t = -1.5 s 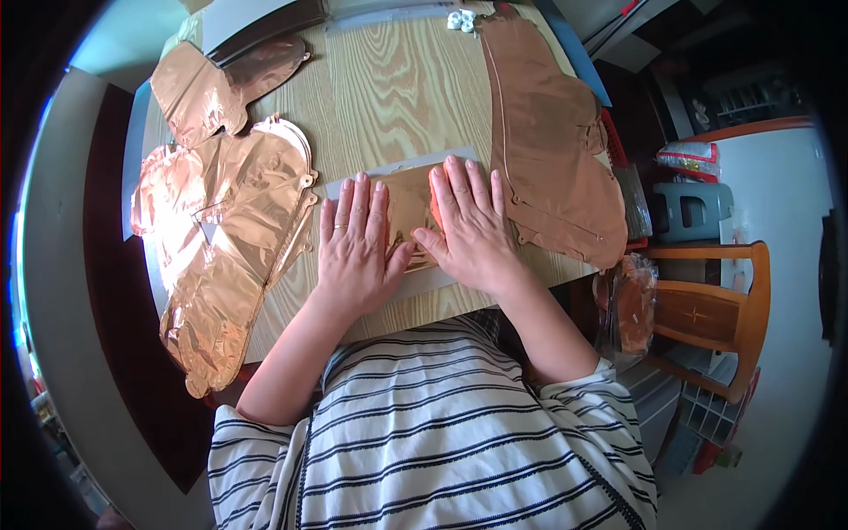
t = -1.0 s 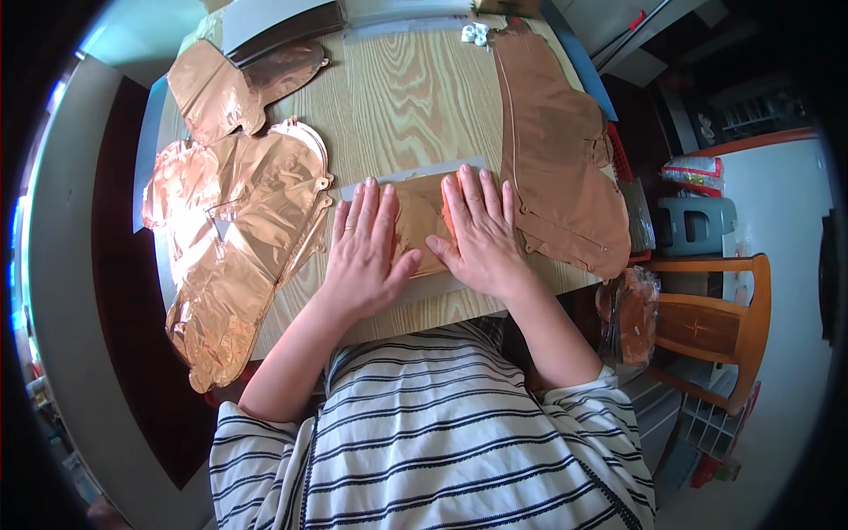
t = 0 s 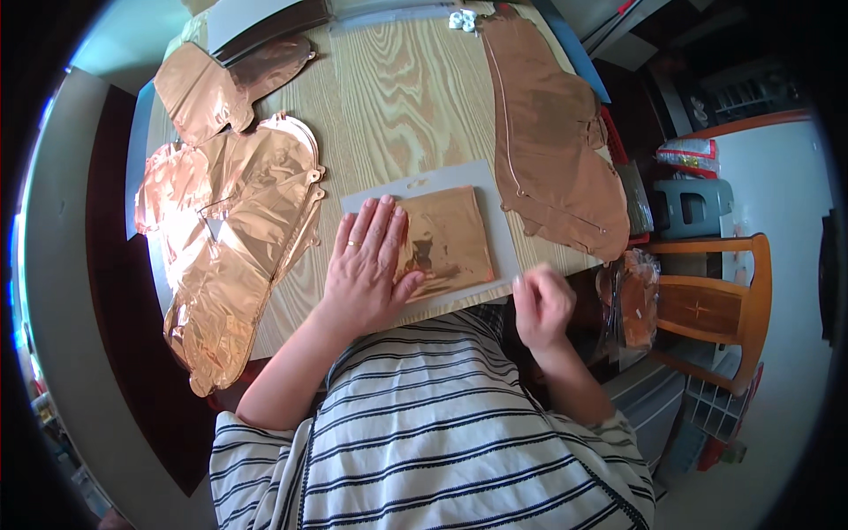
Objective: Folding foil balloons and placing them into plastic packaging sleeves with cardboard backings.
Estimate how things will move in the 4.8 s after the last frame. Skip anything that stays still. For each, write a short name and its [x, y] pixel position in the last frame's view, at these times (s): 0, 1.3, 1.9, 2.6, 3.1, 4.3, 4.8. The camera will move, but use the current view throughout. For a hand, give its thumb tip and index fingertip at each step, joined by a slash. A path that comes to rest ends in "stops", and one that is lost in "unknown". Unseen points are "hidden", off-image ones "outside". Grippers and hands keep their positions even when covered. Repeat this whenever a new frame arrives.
folded rose-gold foil balloon on cardboard backing: [432, 242] [482, 240] [515, 219] [531, 276] [461, 339] [456, 312] [453, 308]
clear plastic sleeve with warning text: hidden hidden outside [418, 144] [408, 187] [400, 187] [399, 188]
left hand: [418, 272]/[398, 210] [359, 23]/[353, 22] outside [396, 192]/[388, 168] [402, 234]/[401, 213] [397, 228]/[394, 224] [390, 245]/[396, 228]
right hand: [511, 276]/[521, 286] [506, 272]/[508, 258] [535, 251]/[530, 246] [554, 296]/[551, 285] [488, 352]/[485, 337] [487, 328]/[483, 316] [475, 325]/[474, 308]

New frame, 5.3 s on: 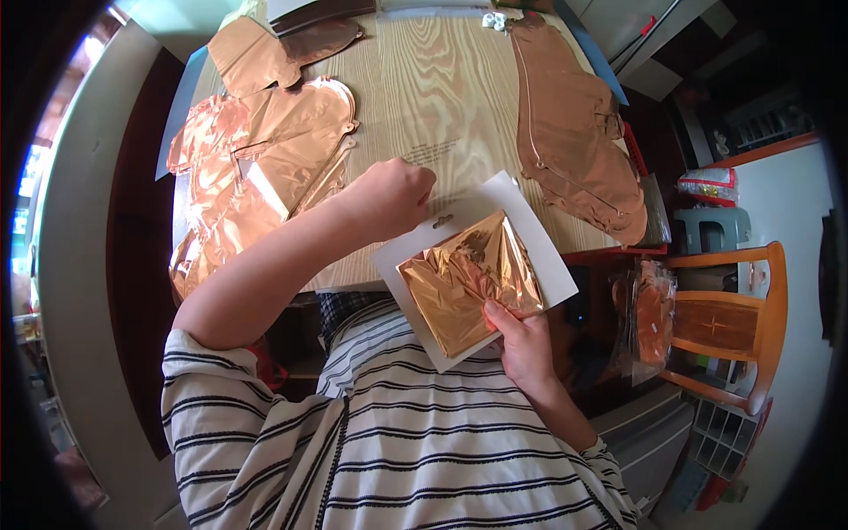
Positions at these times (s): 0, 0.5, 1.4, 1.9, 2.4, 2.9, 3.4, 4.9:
folded rose-gold foil balloon on cardboard backing: [470, 281] [467, 274] [461, 256] [454, 257] [451, 256] [452, 254] [457, 252] [435, 252]
clear plastic sleeve with warning text: [421, 162] [416, 164] [423, 143] [410, 160] [406, 168] [432, 166] [436, 159] [408, 165]
left hand: [421, 203]/[411, 201] [421, 211]/[414, 205] [437, 229]/[446, 208] [452, 217]/[467, 192] [424, 253]/[446, 210] [347, 264]/[320, 222] [383, 261]/[402, 246] [415, 279]/[395, 243]
right hand: [490, 303]/[489, 298] [480, 296]/[476, 288] [464, 280]/[460, 260] [458, 282]/[451, 262] [452, 285]/[449, 262] [472, 282]/[466, 266] [473, 279]/[472, 257] [459, 280]/[443, 253]

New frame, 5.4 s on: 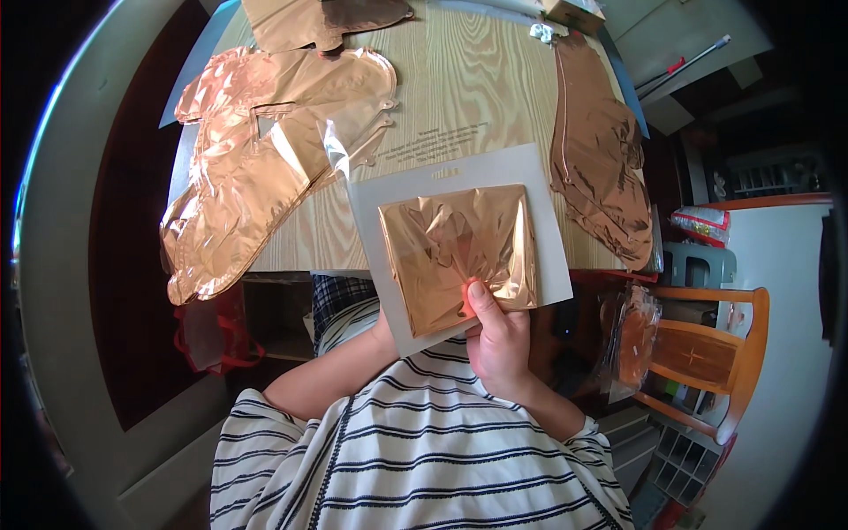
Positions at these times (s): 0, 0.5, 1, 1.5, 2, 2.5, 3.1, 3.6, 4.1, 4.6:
folded rose-gold foil balloon on cardboard backing: [458, 257] [448, 263] [443, 260] [436, 270] [429, 265] [435, 269] [446, 259] [429, 246] [430, 235] [459, 258]
clear plastic sleeve with warning text: [435, 163] [416, 176] [415, 199] [404, 218] [401, 216] [400, 218] [430, 230] [422, 223] [426, 220] [456, 244]
left hand: [413, 251]/[458, 244] [425, 252]/[468, 250] [450, 299]/[464, 281] [443, 322]/[457, 312] [442, 313]/[460, 291] [453, 307]/[472, 289] [454, 317]/[470, 292] [422, 307]/[439, 291] [389, 307]/[402, 296] [395, 310]/[387, 293]
right hand: [477, 282]/[474, 276] [472, 290]/[470, 284] [468, 279]/[462, 276] [463, 294]/[450, 296] [479, 295]/[458, 302] [468, 313]/[453, 306] [476, 299]/[462, 304] [481, 324]/[535, 261] [490, 305]/[513, 256] [517, 307]/[515, 313]

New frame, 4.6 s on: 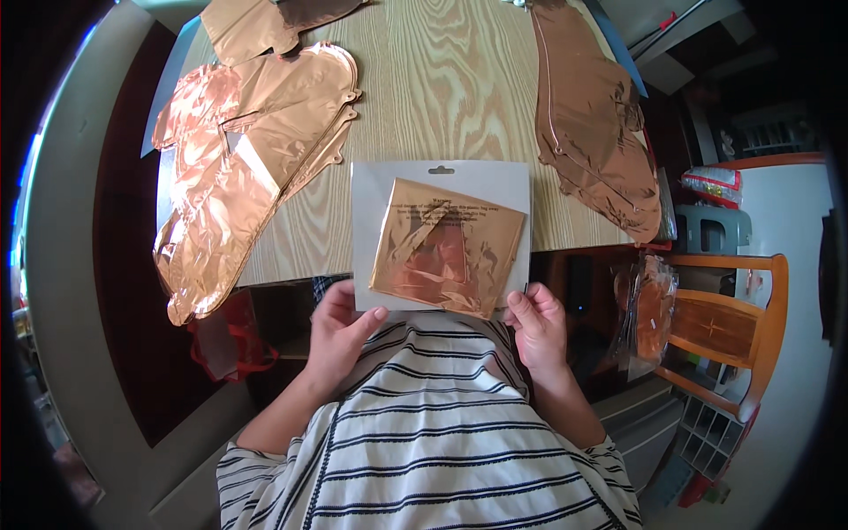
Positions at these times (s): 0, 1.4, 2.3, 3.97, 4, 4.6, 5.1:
folded rose-gold foil balloon on cardboard backing: [447, 248] [442, 221] [449, 230] [454, 239] [454, 238] [460, 230] [447, 216]
clear plastic sleeve with warning text: [441, 233] [432, 217] [438, 221] [442, 227] [442, 227] [449, 221] [436, 209]
left hand: [384, 309]/[375, 292] [407, 298]/[414, 228] [460, 206]/[442, 139] [431, 143]/[424, 153] [431, 146]/[424, 155] [443, 263]/[444, 186] [409, 285]/[428, 222]
right hand: [514, 294]/[513, 300] [485, 288]/[470, 280] [468, 287]/[449, 282] [477, 298]/[464, 292] [477, 298]/[464, 292] [477, 287]/[465, 281] [488, 268]/[454, 275]

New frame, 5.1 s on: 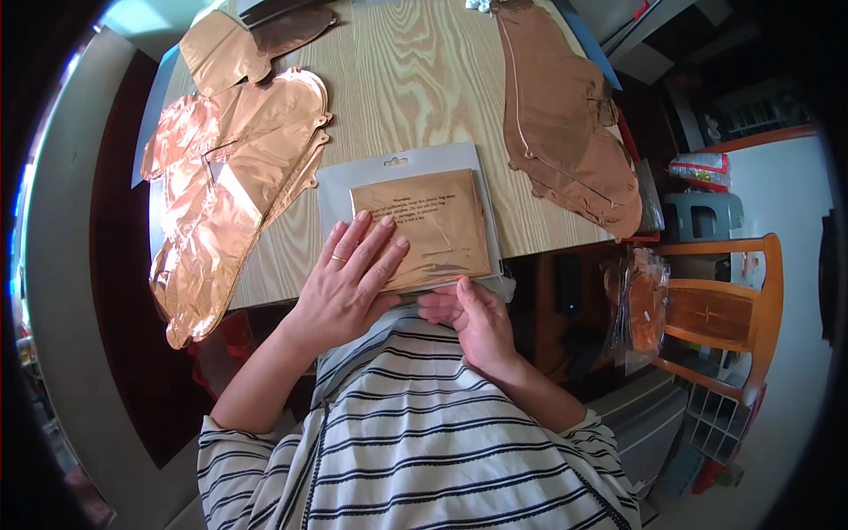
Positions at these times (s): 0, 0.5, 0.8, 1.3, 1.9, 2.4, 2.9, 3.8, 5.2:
folded rose-gold foil balloon on cardboard backing: [421, 231] [419, 209] [411, 182] [419, 185] [415, 181] [421, 178] [423, 183] [424, 191] [423, 192]
clear plastic sleeve with warning text: [411, 224] [409, 202] [401, 174] [405, 178] [405, 174] [412, 173] [414, 177] [416, 185] [414, 187]
left hand: [390, 300]/[402, 237] [390, 276]/[400, 215] [383, 250]/[393, 187] [396, 256]/[399, 195] [394, 256]/[401, 198] [424, 235]/[426, 219] [430, 241]/[431, 228] [425, 253]/[429, 239] unknown
right hand: [465, 277]/[434, 287] [459, 257]/[433, 279] [473, 267]/[469, 285] [407, 4]/[414, 2] [463, 107]/[468, 103] [493, 264]/[500, 263] [494, 236]/[503, 209] [505, 262]/[512, 255] [507, 266]/[515, 265]

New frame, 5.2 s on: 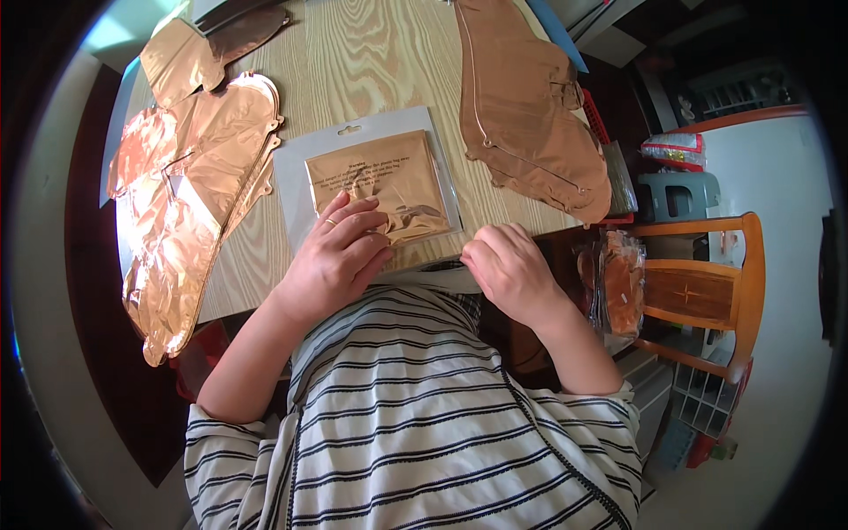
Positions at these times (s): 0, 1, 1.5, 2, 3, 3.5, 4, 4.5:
folded rose-gold foil balloon on cardboard backing: [378, 189] [373, 196] [370, 195] [377, 199] [390, 230] [372, 226] [385, 258] [578, 221]
clear plastic sleeve with warning text: [368, 185] [361, 193] [358, 191] [365, 194] [378, 223] [362, 219] [376, 248] [573, 200]
right hand: [470, 259]/[477, 258] [435, 267]/[443, 260] [433, 266]/[439, 259] [437, 270]/[442, 264] [458, 275]/[460, 267] [448, 255]/[476, 233] [465, 310]/[464, 254] [653, 233]/[648, 210]

